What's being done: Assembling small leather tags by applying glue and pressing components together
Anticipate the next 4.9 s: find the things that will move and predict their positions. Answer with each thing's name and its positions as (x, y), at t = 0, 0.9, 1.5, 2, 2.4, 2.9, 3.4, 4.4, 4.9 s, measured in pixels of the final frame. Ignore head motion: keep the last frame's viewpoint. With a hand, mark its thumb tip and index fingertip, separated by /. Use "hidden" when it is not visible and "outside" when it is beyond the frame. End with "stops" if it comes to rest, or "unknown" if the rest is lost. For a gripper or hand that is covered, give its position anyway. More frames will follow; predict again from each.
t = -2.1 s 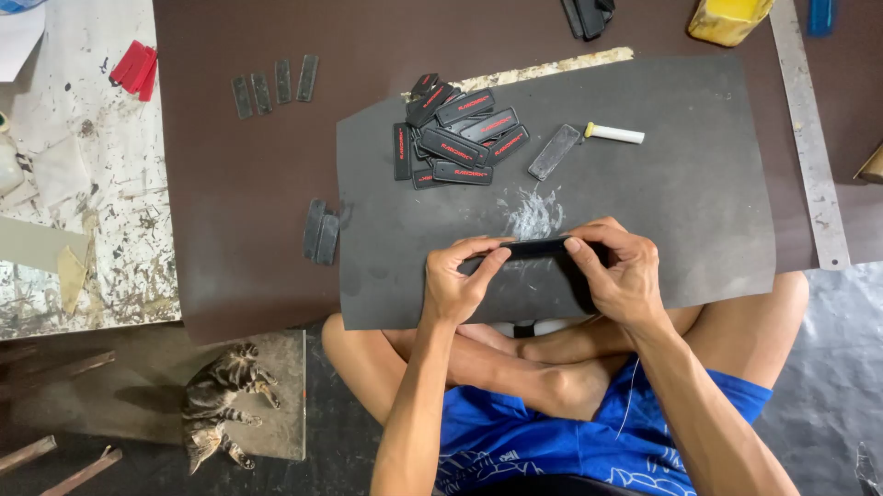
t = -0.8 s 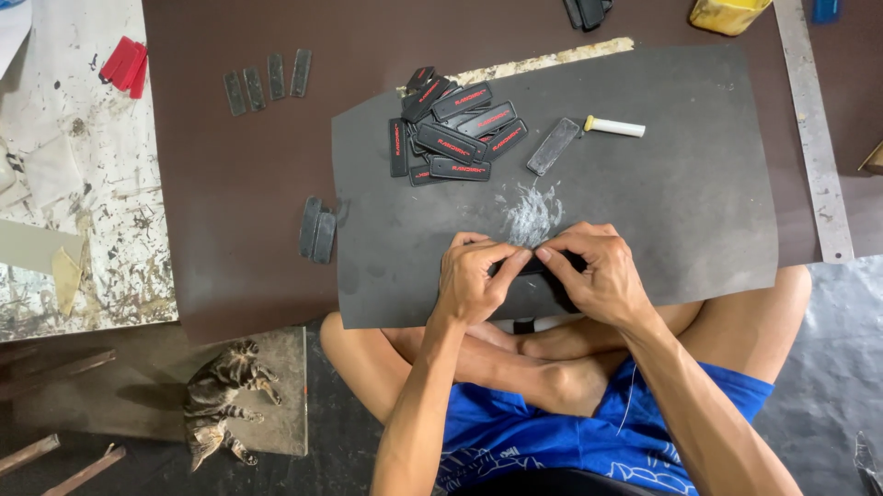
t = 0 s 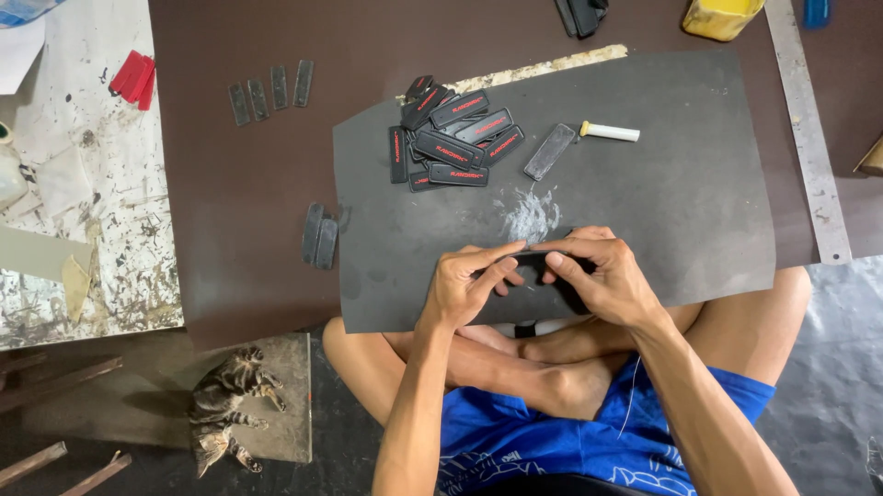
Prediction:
black leather tag with red lettering: (531, 262) (521, 253) (494, 254) (406, 210) (412, 115) stops
plain dark glue-coated backing strip: (549, 152) (549, 152) (549, 152) (549, 152) (549, 152) (539, 159) (521, 211) (522, 230) (526, 223)
left hand: (511, 262)/(524, 247) (494, 257)/(495, 250) (496, 266)/(491, 246) (420, 222)/(396, 203) (437, 137)/(411, 128) (492, 245)/(499, 234) (495, 242)/(502, 226) (510, 240)/(501, 209) (515, 237)/(509, 213)
right hand: (550, 257)/(536, 251) (550, 246)/(547, 240) (559, 235)/(560, 228) (566, 232)/(558, 248) (565, 228)/(560, 244) (573, 165)/(541, 140) (534, 216)/(534, 217) (528, 241)/(527, 235) (531, 230)/(529, 231)

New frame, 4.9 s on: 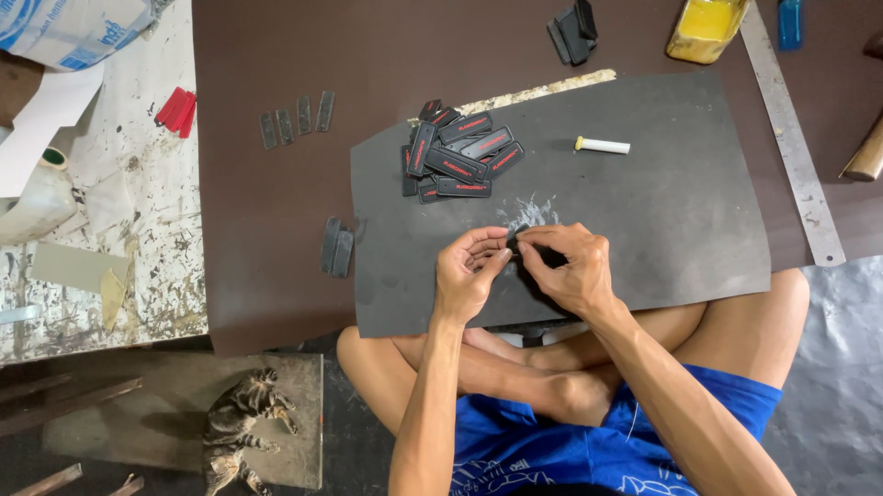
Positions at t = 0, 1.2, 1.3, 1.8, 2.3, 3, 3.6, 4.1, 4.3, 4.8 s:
plain dark glue-coated backing strip: (517, 238) (502, 236) (504, 231) (510, 231) (510, 246) (510, 242) (510, 238) (488, 208) (494, 210) (505, 215)
black leather label with red lettering: (324, 110) (324, 110) (324, 110) (324, 110) (338, 112) (481, 211) (559, 196) (518, 198) (501, 197) (497, 202)
left hand: (509, 253)/(503, 233) (487, 250)/(481, 232) (477, 239)/(474, 225) (337, 159)/(329, 148) (335, 149)/(326, 145) (466, 243)/(471, 234) (494, 255)/(485, 239) (475, 211)/(480, 196) stops
right hand: (521, 243)/(519, 243) (528, 243)/(525, 229) (526, 244)/(526, 227) (542, 234)/(525, 232) (542, 234)/(532, 244) (534, 210)/(525, 200) (575, 205)/(577, 205) (535, 201)/(537, 199) (518, 205)/(523, 205) (517, 210)/(519, 214)

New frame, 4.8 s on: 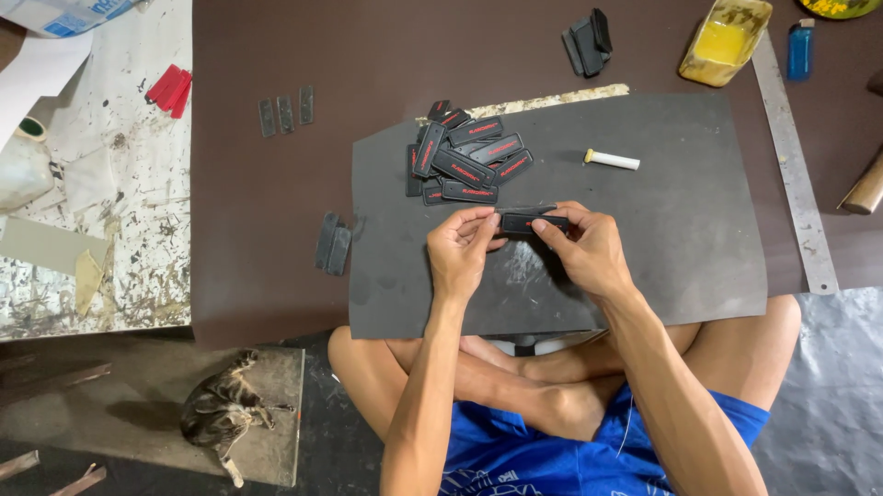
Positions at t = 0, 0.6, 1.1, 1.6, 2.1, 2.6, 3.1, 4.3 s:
left hand: (495, 220)/(492, 209) (498, 223)/(497, 213) (492, 224)/(498, 210) (490, 227)/(499, 212) (489, 227)/(498, 214) (487, 227)/(499, 215) (488, 227)/(498, 215) (498, 238)/(498, 218)

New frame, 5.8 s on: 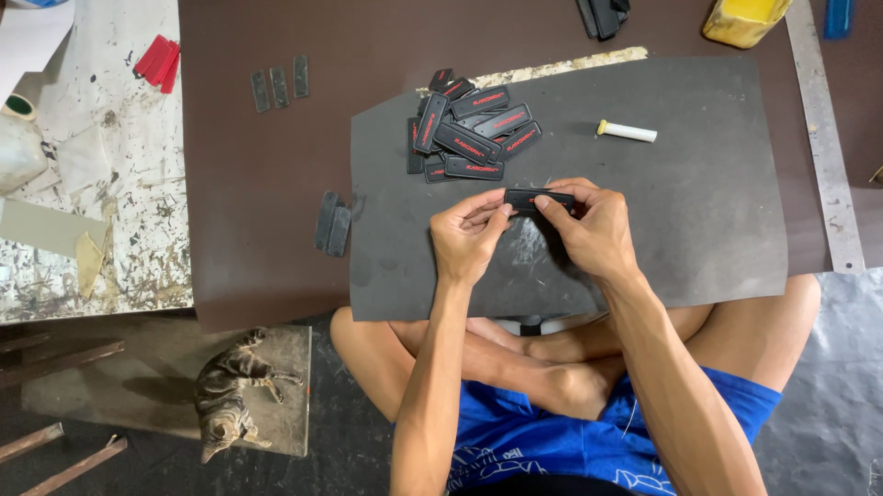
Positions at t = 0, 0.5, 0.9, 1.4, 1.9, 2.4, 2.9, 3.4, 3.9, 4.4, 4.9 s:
left hand: (509, 210)/(501, 193) (507, 210)/(497, 188) (507, 212)/(495, 185) (505, 206)/(493, 182) (508, 202)/(487, 176) (505, 203)/(482, 174) (487, 223)/(474, 191) (490, 224)/(478, 189) (496, 220)/(475, 187) (503, 218)/(480, 191) (503, 215)/(474, 187)

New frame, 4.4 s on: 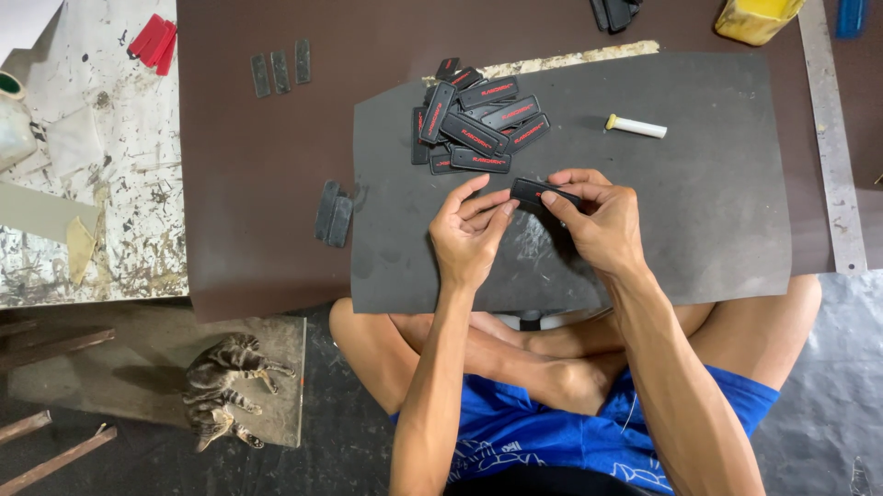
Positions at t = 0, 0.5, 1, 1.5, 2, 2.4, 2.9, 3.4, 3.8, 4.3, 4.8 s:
plain dark glue-coated backing strip: hidden hidden hidden hidden hidden hidden (538, 209) (555, 166) (546, 162) (539, 163) (531, 169)
left hand: (511, 208)/(488, 179) (511, 205)/(482, 175) (513, 201)/(481, 174) (515, 205)/(481, 173) (517, 205)/(493, 176) (512, 202)/(490, 174) (521, 214)/(514, 192) (522, 216)/(522, 192) (523, 219)/(519, 198) (520, 220)/(516, 201) (518, 215)/(514, 205)
right hand: (545, 197)/(548, 198) (546, 197)/(548, 198) (547, 200)/(549, 196) (545, 202)/(548, 197) (543, 203)/(547, 200) (541, 208)/(545, 204) (554, 187)/(555, 192) (562, 211)/(536, 199) (548, 206)/(537, 190) (538, 205)/(548, 181) (537, 206)/(539, 184)

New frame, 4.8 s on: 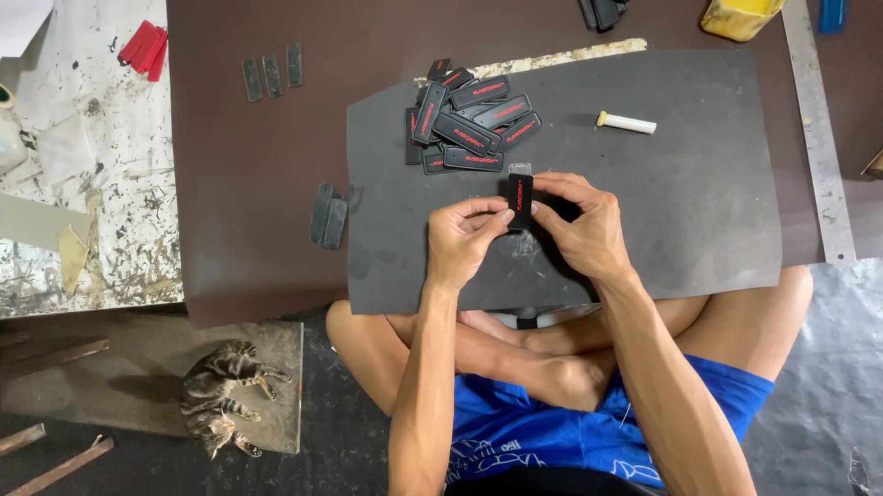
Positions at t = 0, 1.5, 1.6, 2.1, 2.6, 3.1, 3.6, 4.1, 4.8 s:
plain dark glue-coated backing strip: (520, 169) (511, 225) (511, 225) (509, 228) (512, 228) (513, 229) (512, 232) (511, 234) hidden
right hand: (527, 207)/(529, 185) (524, 225)/(524, 223) (525, 223)/(523, 219) (530, 209)/(527, 200) stops

